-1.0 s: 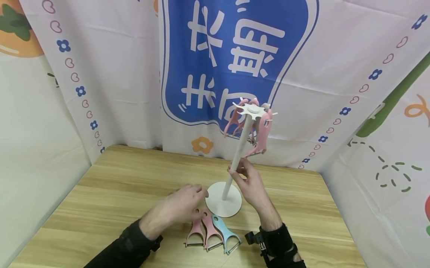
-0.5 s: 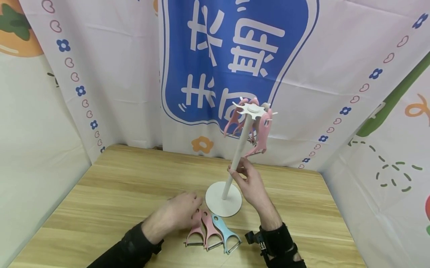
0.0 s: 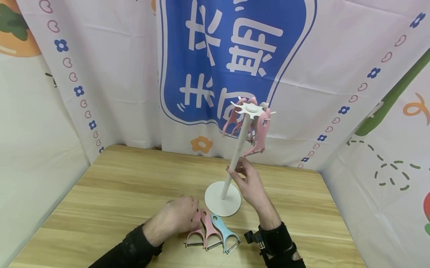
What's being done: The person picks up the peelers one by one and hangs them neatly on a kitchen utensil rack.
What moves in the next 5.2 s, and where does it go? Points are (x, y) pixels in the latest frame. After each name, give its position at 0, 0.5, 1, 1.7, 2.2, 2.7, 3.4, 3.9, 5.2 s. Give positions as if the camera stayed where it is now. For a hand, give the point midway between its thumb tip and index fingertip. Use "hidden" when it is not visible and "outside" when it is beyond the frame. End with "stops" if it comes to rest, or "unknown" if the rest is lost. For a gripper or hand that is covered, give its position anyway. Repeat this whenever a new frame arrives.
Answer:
pink peeler: (196, 229) (191, 218) (190, 215) (192, 200) (197, 187) (199, 177) (202, 172) (202, 168) (212, 139)
left hand: (191, 216) (186, 216) (181, 215) (191, 199) (195, 187) (196, 178) (198, 175) (199, 170) (208, 138)

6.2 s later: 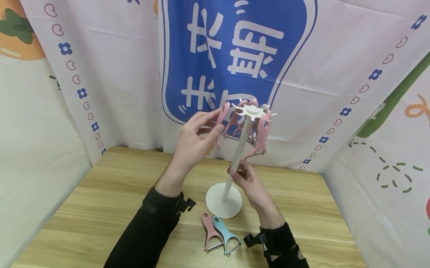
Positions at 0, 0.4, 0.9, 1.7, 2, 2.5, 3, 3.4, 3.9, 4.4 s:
pink peeler: (220, 120) (222, 115) (224, 114) (230, 119) (229, 119) stops
left hand: (214, 120) (217, 115) (219, 115) (224, 118) (224, 120) (221, 125) (215, 135) (212, 151) (213, 172) (217, 197)

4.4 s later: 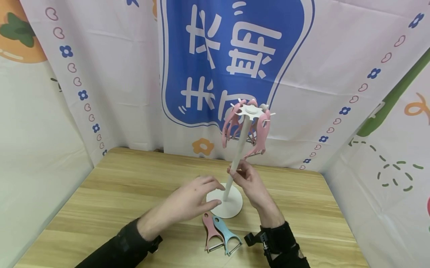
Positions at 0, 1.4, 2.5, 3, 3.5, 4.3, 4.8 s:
pink peeler: (212, 232) (212, 234) (191, 226) (189, 230) (197, 212) (198, 203) (200, 192)
left hand: (217, 197) (209, 232) (188, 227) (196, 212) (194, 211) (198, 199) (201, 189)

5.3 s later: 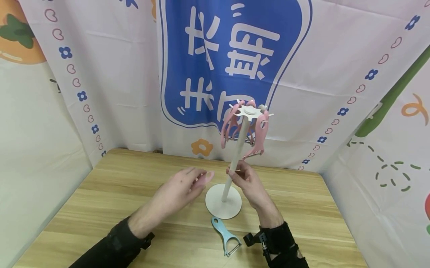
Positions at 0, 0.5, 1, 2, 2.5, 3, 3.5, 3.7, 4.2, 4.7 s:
pink peeler: (202, 182) (205, 172) (210, 162) (227, 145) (236, 135) (242, 134) (244, 135) stops
left hand: (200, 180) (205, 171) (208, 161) (223, 145) (232, 135) (239, 133) (241, 133) (241, 134) (232, 141) (223, 157)

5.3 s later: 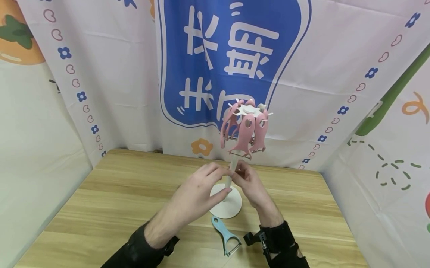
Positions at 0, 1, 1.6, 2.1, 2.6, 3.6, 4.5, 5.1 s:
blue peeler: (226, 234) (226, 234) (226, 234) (225, 237) (215, 235) (194, 223) (196, 219) (193, 214)
left hand: (225, 182) (224, 219) (221, 232) (219, 232) (211, 232) (193, 220) (191, 211) (188, 210)

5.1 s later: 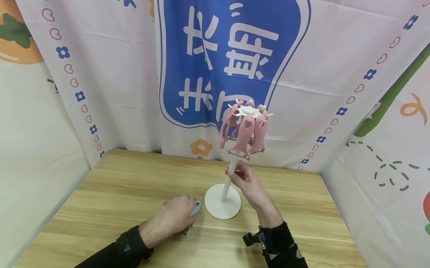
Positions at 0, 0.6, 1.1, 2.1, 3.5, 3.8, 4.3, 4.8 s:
blue peeler: (192, 214) (191, 207) (194, 195) (197, 172) (213, 146) (218, 138) (225, 129) (229, 125)
left hand: (187, 210) (185, 207) (188, 194) (193, 171) (207, 146) (211, 139) (218, 129) (222, 125)

